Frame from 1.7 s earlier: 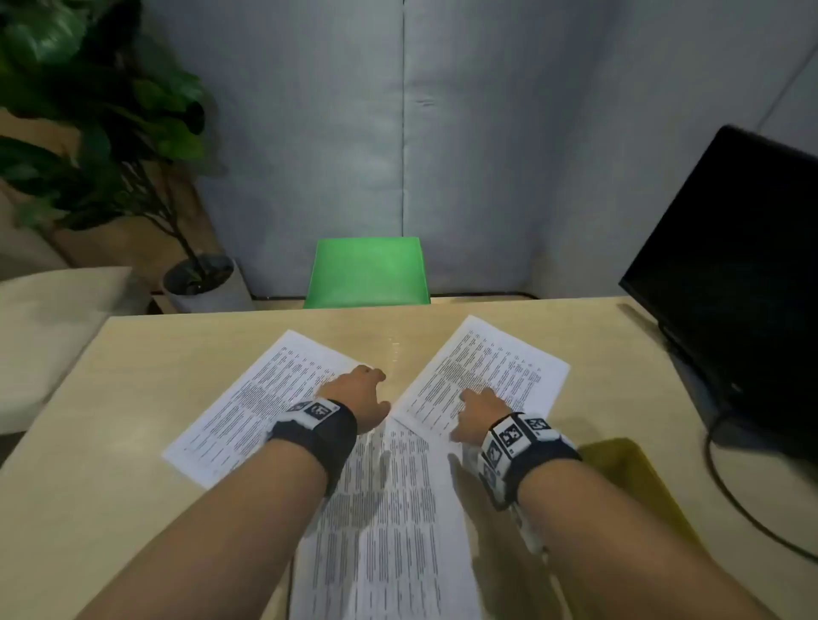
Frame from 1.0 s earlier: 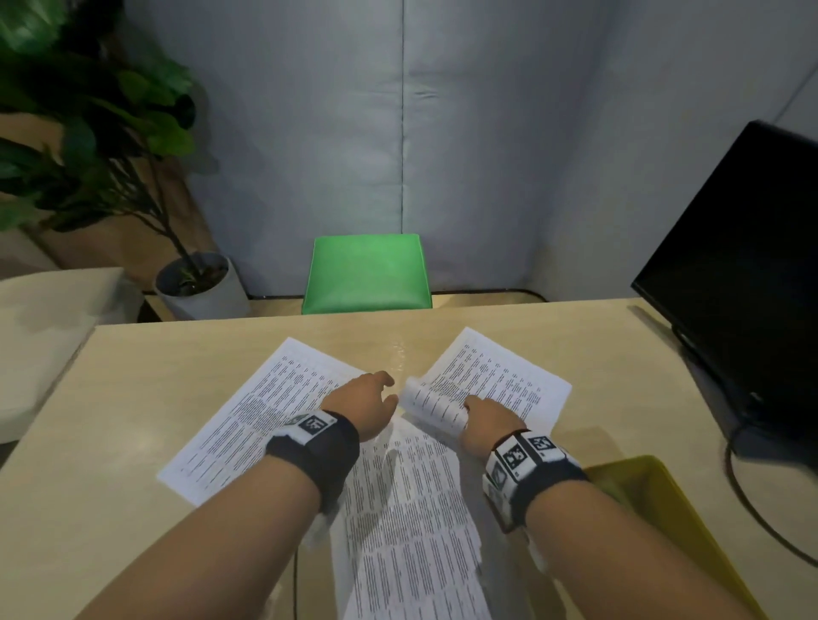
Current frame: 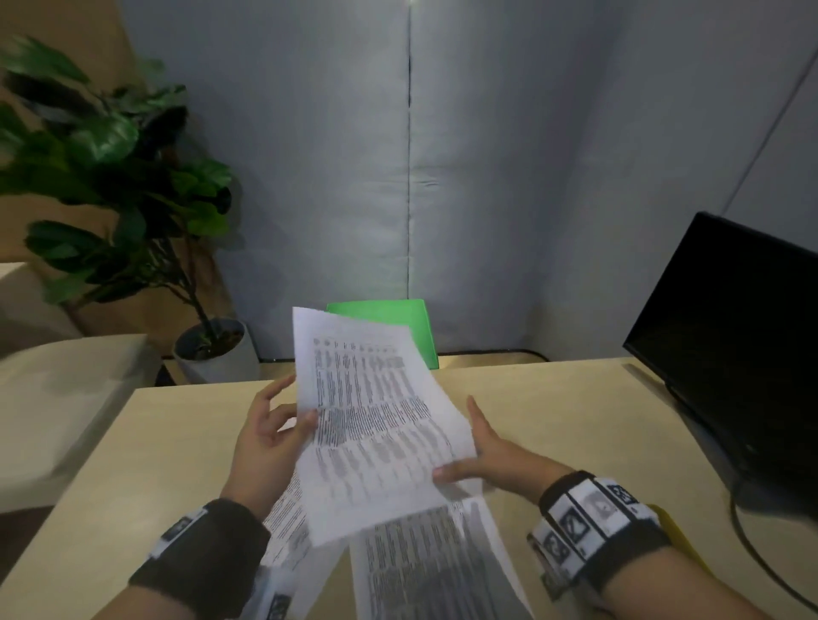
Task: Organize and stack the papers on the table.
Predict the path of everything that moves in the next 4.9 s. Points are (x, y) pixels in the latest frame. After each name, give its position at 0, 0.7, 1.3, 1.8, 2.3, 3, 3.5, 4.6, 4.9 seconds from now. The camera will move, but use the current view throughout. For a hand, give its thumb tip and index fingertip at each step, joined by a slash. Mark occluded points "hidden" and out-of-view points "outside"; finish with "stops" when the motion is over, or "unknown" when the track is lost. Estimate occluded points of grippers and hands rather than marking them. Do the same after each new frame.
printed paper sheet: (374, 422) (350, 467) (331, 512) (328, 517) (277, 490) hidden hidden hidden hidden
printed paper sheet: (435, 569) (435, 569) (445, 588) (437, 519) (347, 461) (318, 478) (266, 476) (230, 489) (242, 477)
printed paper sheet: (294, 543) (294, 543) (294, 543) (294, 543) (294, 543) (294, 543) (294, 543) (303, 473) (263, 402)
left hand: (315, 413)/(300, 380) (290, 452)/(297, 443) (277, 493)/(284, 476) (272, 501)/(276, 486) (232, 478)/(238, 463) (234, 445)/(275, 444) (213, 469)/(213, 456) (172, 491)/(174, 475) (188, 474)/(190, 466)
right hand: (430, 474)/(466, 397) (418, 428)/(414, 443) (455, 556)/(490, 536) (446, 490)/(461, 473) (392, 456)/(384, 430) (370, 447)/(399, 420) (366, 423)/(381, 428) (362, 472)/(397, 422) (400, 385)/(395, 379)

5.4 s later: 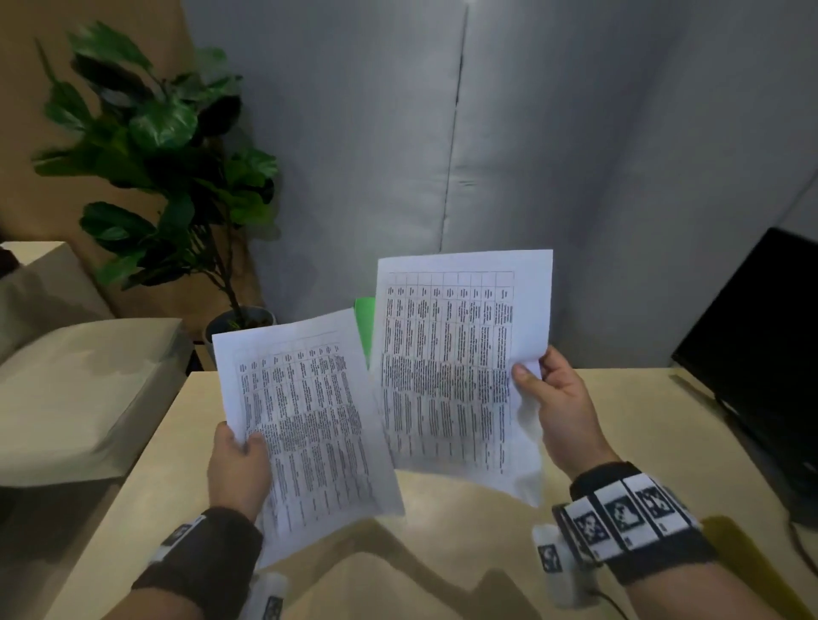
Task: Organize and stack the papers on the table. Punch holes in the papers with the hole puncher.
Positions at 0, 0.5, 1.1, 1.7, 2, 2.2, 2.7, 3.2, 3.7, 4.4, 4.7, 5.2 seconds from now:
printed paper sheet: (460, 375) (449, 407) (431, 422) (465, 433) (468, 429) (470, 427) (470, 434) (413, 452) (354, 479) (283, 498) (286, 501) (335, 490)
pink-handled hole puncher: outside outside outside outside outside outside outside outside outside outside outside (342, 576)
left hand: (253, 435)/(252, 432) (298, 415)/(295, 403) (379, 424)/(375, 402) (413, 445)/(399, 431) (409, 443)/(405, 434) (410, 448)/(406, 444) (412, 448)/(404, 437) (332, 415)/(331, 400) (277, 442)/(276, 448) (193, 469)/(193, 473) (199, 475)/(198, 477) (260, 456)/(257, 461)
right hand: (517, 371)/(509, 343) (503, 381)/(489, 352) (494, 400)/(504, 377) (514, 435)/(527, 420) (517, 442)/(524, 432) (517, 445)/(521, 434) (519, 448)/(521, 434) (471, 446)/(470, 429) (417, 473)/(424, 452) outside outside (307, 609)/(323, 553)

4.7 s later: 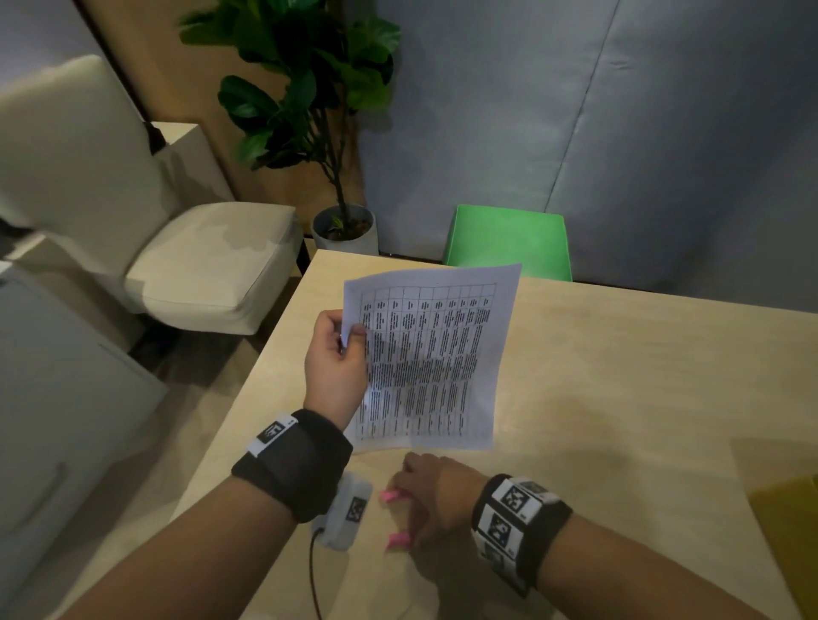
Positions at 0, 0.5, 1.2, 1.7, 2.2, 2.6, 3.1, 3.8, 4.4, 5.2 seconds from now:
printed paper sheet: (426, 362) (478, 360) (626, 370) (690, 383) (682, 405) (667, 418) (671, 429) (676, 430) (651, 435) (606, 456)
pink-handled hole puncher: (399, 516) (475, 435) (702, 308) (789, 269) outside (817, 236) (783, 250) (762, 246) (730, 262) (682, 300)
left hand: (358, 321)/(357, 323) (411, 315)/(412, 318) (566, 313)/(580, 310) (641, 329)/(666, 326) (641, 334)/(657, 318) (636, 345)/(648, 293) (642, 354)/(671, 303) (646, 354)/(665, 301) (623, 359)/(647, 310) (595, 377)/(610, 333)
right hand: (409, 544)/(390, 482) (449, 449)/(457, 412) (645, 326)/(674, 252) (733, 266)/(769, 219) outside (816, 218)/outside (781, 211)/(780, 195) (761, 208)/(760, 194) (712, 235)/(744, 217) (668, 284)/(698, 268)

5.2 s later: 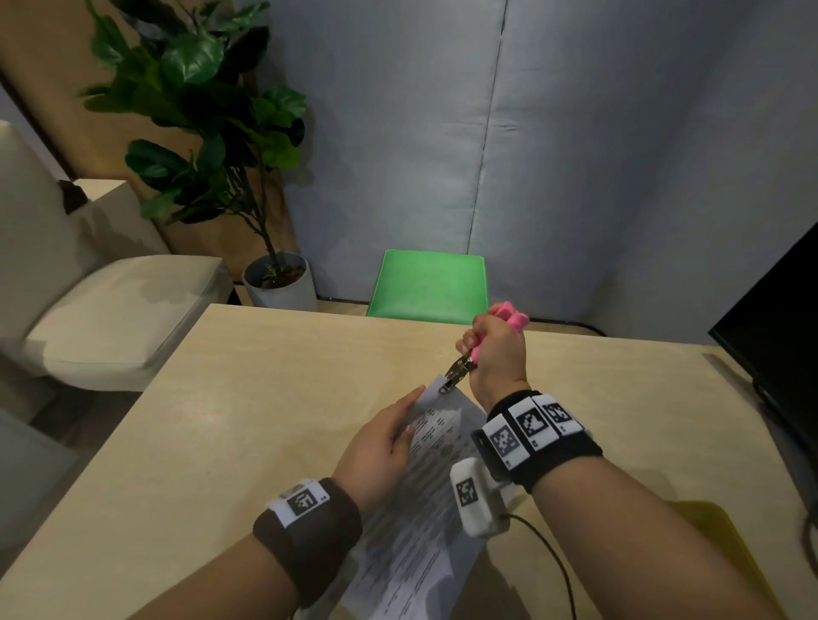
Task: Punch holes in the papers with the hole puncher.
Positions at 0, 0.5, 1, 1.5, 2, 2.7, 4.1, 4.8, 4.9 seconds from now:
printed paper sheet: (415, 505) (402, 545) (408, 561) (408, 563) (405, 533) (407, 538) (404, 546) (409, 527) (408, 526)
pink-handled hole puncher: (483, 346) (476, 391) (479, 417) (484, 421) (503, 423) (500, 428) (495, 436) (518, 427) (521, 429)
left hand: (413, 424)/(425, 381) (411, 444)/(423, 413) (417, 460)/(430, 430) (418, 462)/(426, 453) (398, 436)/(404, 435) (399, 438)/(406, 435) (397, 448)/(403, 444) (378, 435)/(387, 433) (374, 435)/(383, 433)
right hand: (475, 331)/(489, 318) (474, 381)/(483, 366) (477, 408)/(484, 394) (479, 411)/(489, 400) (497, 411)/(507, 397) (493, 417)/(504, 403) (489, 428)/(500, 411) (510, 415)/(518, 397) (514, 418)/(522, 400)

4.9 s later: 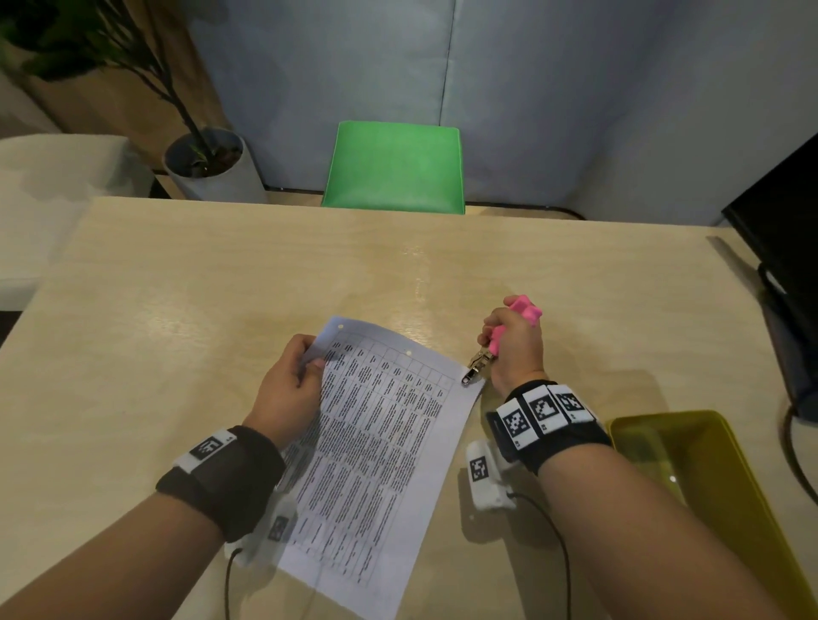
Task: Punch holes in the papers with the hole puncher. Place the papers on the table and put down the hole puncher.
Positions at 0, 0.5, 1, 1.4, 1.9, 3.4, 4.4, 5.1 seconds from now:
printed paper sheet: (367, 458) (363, 462) (363, 466) (362, 470) (364, 469) (368, 308) (400, 296) (227, 335)
pink-handled hole puncher: (500, 339) (507, 337) (505, 339) (503, 345) (503, 348) (520, 286) (528, 319) (340, 326)
left hand: (321, 358)/(330, 356) (312, 367)/(321, 362) (313, 369)/(321, 367) (314, 373)/(320, 370) (318, 373)/(324, 371) (255, 264)/(254, 255) (317, 323)/(322, 300) (126, 338)/(105, 308)
right hand: (491, 326)/(502, 304) (503, 325)/(517, 306) (500, 333)/(514, 309) (498, 340)/(512, 315) (498, 342)/(511, 320) (466, 270)/(487, 242) (488, 297)/(508, 275) (299, 326)/(305, 299)

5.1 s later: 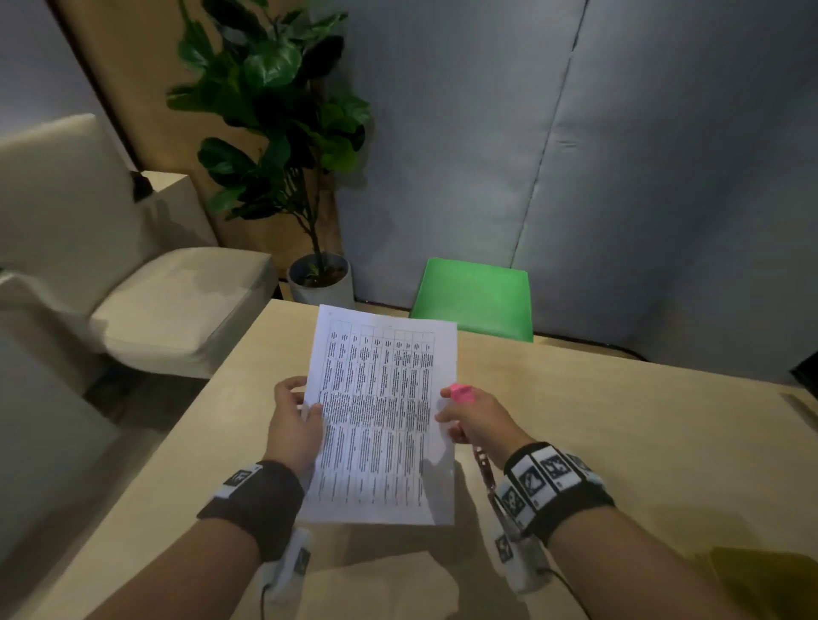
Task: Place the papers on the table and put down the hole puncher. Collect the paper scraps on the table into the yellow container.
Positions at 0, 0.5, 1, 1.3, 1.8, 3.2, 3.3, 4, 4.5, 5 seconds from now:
printed paper sheet: (380, 413) (337, 423) (336, 415) stops
pink-handled hole puncher: (469, 419) (390, 410) (388, 407) (381, 408) (298, 536) (296, 566) (311, 545) stops
left hand: (317, 403)/(308, 380) (281, 407)/(285, 385) (278, 399)/(284, 382) (293, 411)/(282, 377) (274, 503)/(250, 443) (283, 496)/(269, 439) (310, 476)/(303, 435) (503, 482)/(506, 462) (512, 490)/(511, 482) (512, 491)/(509, 488)
right hand: (437, 414)/(439, 394) (370, 421)/(384, 398) (370, 421)/(384, 401) (361, 430)/(383, 399) (280, 561)/(293, 494) (305, 561)/(322, 497) (338, 540)/(354, 487) (569, 503)/(582, 475) (574, 500)/(573, 478) (579, 499)/(571, 498)

